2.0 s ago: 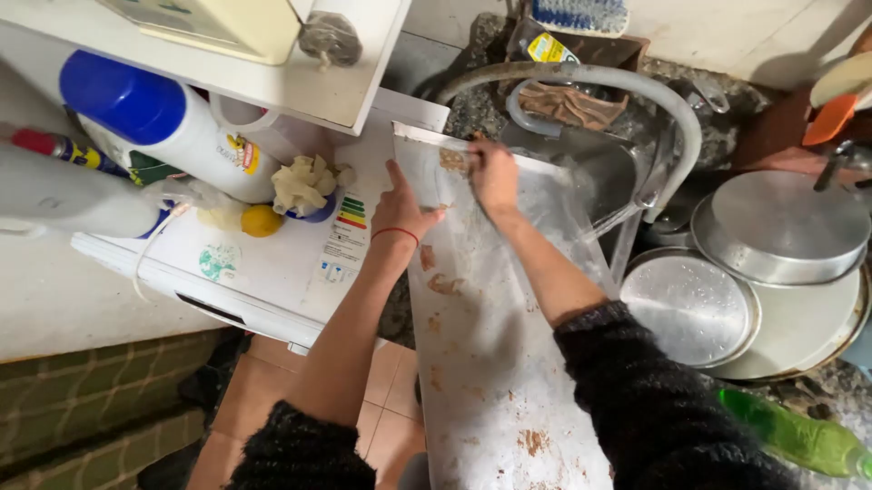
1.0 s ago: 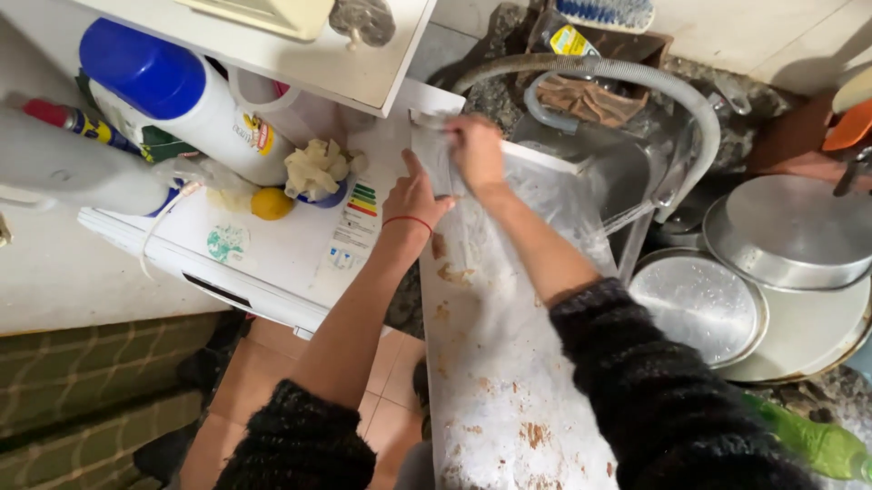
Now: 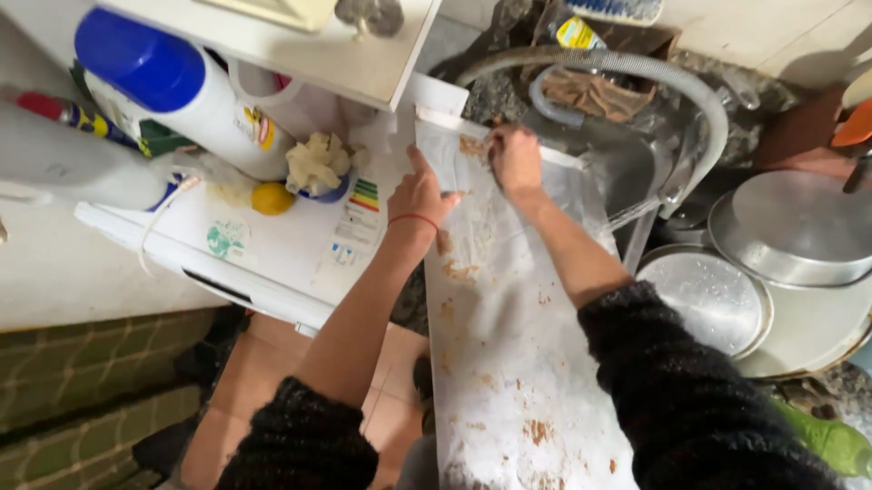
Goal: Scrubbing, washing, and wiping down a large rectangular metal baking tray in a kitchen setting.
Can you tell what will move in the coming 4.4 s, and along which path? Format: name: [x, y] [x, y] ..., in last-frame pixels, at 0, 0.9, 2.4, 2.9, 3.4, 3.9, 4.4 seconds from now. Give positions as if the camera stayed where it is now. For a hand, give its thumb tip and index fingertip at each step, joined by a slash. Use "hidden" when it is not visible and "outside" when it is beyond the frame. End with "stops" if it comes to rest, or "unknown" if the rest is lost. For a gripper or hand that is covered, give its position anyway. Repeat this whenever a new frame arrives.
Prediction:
large rectangular metal baking tray: [519, 320] [520, 324] [530, 334] [529, 321] [531, 318] stops
small steel wool scourer: [493, 146] [461, 167] [549, 306] [575, 399] [565, 273] [588, 261] [609, 374]
left hand: [456, 203]/[405, 151] [451, 202]/[401, 151] [453, 276]/[441, 223] [455, 272]/[442, 216] stops
right hand: [497, 142]/[493, 136] [461, 169]/[459, 166] [548, 314]/[548, 299] [579, 416]/[576, 399] [572, 286]/[568, 273] [592, 269]/[590, 259] [617, 383]/[613, 372]

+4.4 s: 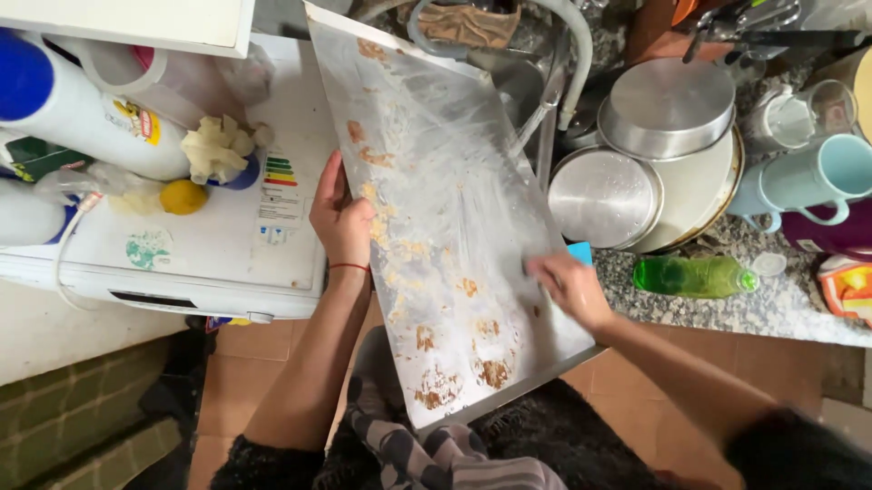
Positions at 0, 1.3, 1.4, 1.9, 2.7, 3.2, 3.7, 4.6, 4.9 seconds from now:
large rectangular metal baking tray: [451, 227] [453, 220] [455, 221] [455, 216] [454, 229] [448, 212] [437, 217] [438, 210] [445, 213]
small steel wool scourer: [531, 267] [536, 240] [523, 208] [506, 162] [491, 175] [456, 290] [445, 227] [433, 202] [423, 264]
left hand: [363, 204]/[340, 151] [361, 200]/[339, 150] [362, 200]/[337, 147] [359, 203]/[337, 151] [366, 184]/[342, 138] [364, 161]/[338, 117] [365, 161]/[338, 113] stops
right hand: [539, 273]/[535, 265] [538, 236]/[533, 230] [530, 211]/[523, 205] [508, 160]/[503, 154] [488, 178]/[485, 166] [464, 303]/[455, 288] [448, 236]/[446, 222] [437, 209]/[434, 198] [428, 274]/[423, 260]

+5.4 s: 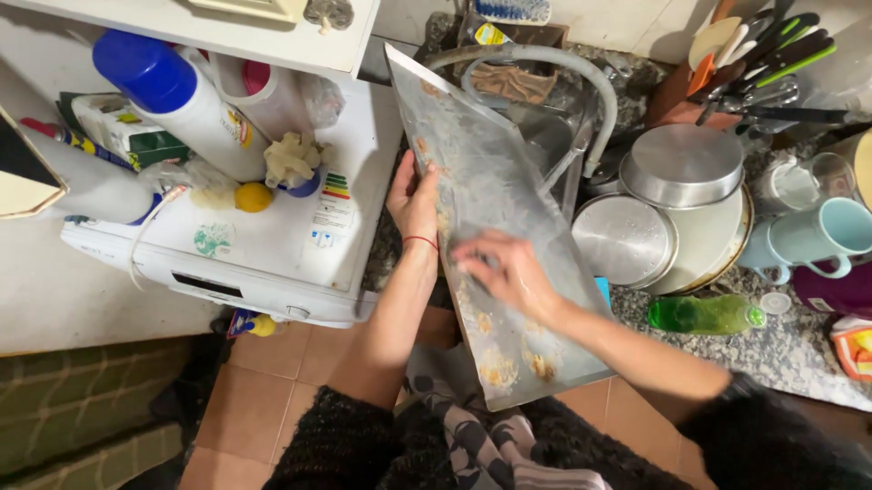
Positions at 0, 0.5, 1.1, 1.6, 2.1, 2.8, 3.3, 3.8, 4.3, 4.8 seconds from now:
small steel wool scourer: [459, 255] [434, 135] [542, 242] [622, 258] [647, 290] hidden hidden hidden hidden hidden
blue plastic scraper: [602, 290] [602, 290] [602, 290] [602, 290] [602, 290] [630, 314] [611, 314] [517, 328] [483, 208] [466, 282]
left hand: [432, 168]/[412, 151] [417, 164]/[413, 151] [435, 173]/[414, 154] [431, 184]/[407, 156] [436, 172]/[418, 138] [434, 171]/[419, 135] [437, 172]/[448, 160] [442, 197]/[414, 157] [442, 205]/[416, 162] [426, 184]/[412, 167]
right hand: [459, 267]/[457, 254] [425, 137]/[426, 129] [541, 245]/[540, 236] [619, 257]/[619, 246] [655, 300]/[649, 283] [638, 355]/[635, 337] [628, 332]/[639, 321] [513, 339]/[518, 325] [481, 214]/[490, 208] [474, 286]/[474, 276]

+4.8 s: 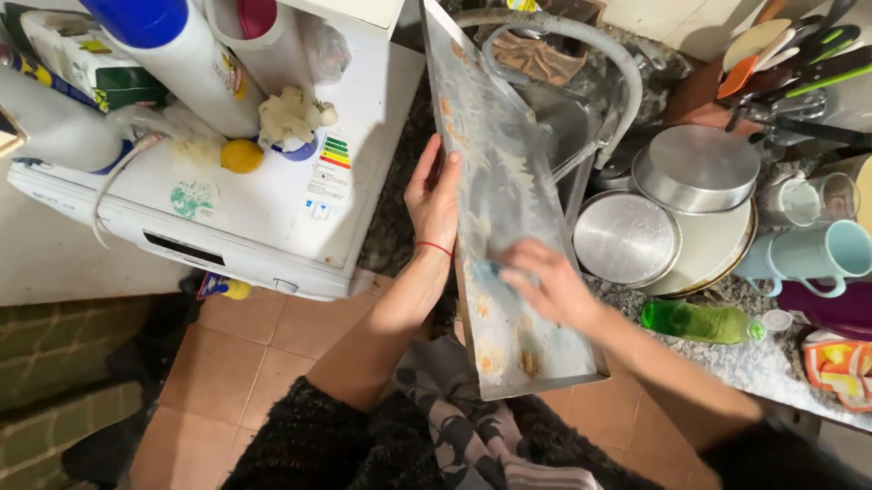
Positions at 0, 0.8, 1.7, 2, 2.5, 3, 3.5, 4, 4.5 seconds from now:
blue plastic scraper: [493, 271] [479, 177] [453, 136] [436, 113] [443, 109] [450, 84] [493, 147] [442, 146] [447, 81]
left hand: [456, 157]/[440, 135] [449, 160]/[439, 138] [454, 184]/[436, 131] [448, 183]/[428, 131] [445, 181]/[426, 131] [450, 172]/[433, 120] [448, 179]/[428, 126] [446, 218]/[422, 163] [439, 232]/[418, 180]
right hand: [501, 276]/[501, 265] [473, 180]/[485, 168] [442, 135]/[448, 125] [434, 110]/[438, 94] [437, 122]/[439, 104] [444, 94]/[446, 77] [485, 148]/[492, 133] [446, 150]/[453, 137] [450, 87]/[453, 79]

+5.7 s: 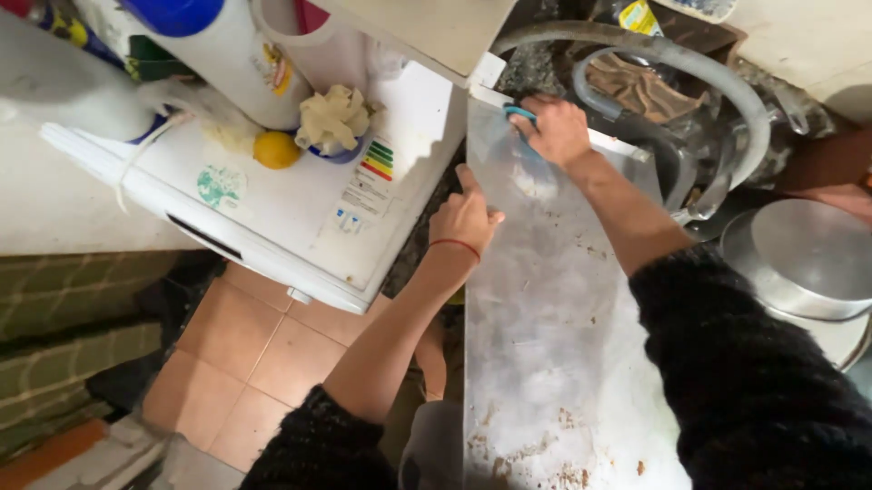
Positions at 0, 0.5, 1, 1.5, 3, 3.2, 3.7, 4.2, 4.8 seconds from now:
large rectangular metal baking tray: [565, 306] [570, 302] [568, 307] [566, 321] [567, 333] [565, 339] [560, 322] [556, 329] [564, 316]
blue plastic scraper: [519, 114] [515, 140] [587, 154] [556, 291] [549, 192] [590, 351] [605, 273] [580, 313] [596, 186]
left hand: [501, 217]/[456, 166] [499, 214]/[454, 168] [496, 216]/[452, 171] [496, 220]/[452, 171] [466, 210]/[449, 171] stops
right hand: [510, 120]/[523, 115] [507, 147]/[511, 127] [586, 159]/[603, 157] [549, 294]/[554, 283] [548, 201]/[555, 186] [621, 368]/[598, 342] [588, 269]/[606, 266] [564, 312]/[582, 311] [585, 186]/[600, 183]

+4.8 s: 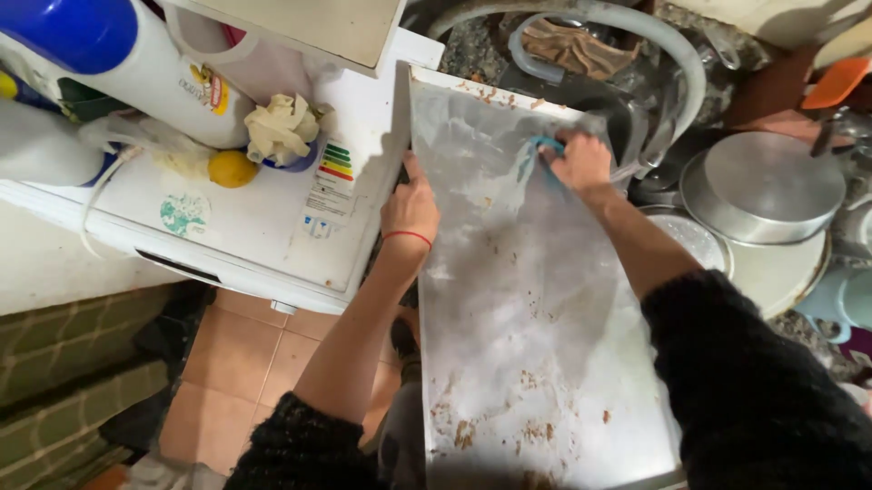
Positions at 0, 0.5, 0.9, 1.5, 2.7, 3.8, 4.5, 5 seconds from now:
large rectangular metal baking tray: [534, 279] [532, 285] [540, 296] [527, 298] [525, 287] [519, 282] [526, 287] [526, 289]
blue plastic scraper: [549, 147] [527, 194] [564, 284] [512, 298] [483, 291] [451, 235] [433, 242] [433, 190]
left hand: [420, 195]/[400, 153] [418, 194]/[398, 151] [417, 190]/[397, 152] [421, 192]/[399, 152] [419, 190]/[397, 151] [412, 174]/[405, 157] [408, 175]/[408, 159] [408, 185]/[402, 158]
right hand: [538, 149]/[552, 143] [530, 201]/[534, 187] [564, 297]/[559, 277] [520, 301]/[521, 293] [492, 291]/[488, 279] [463, 242]/[458, 226] [445, 254]/[432, 228] [444, 195]/[440, 179]

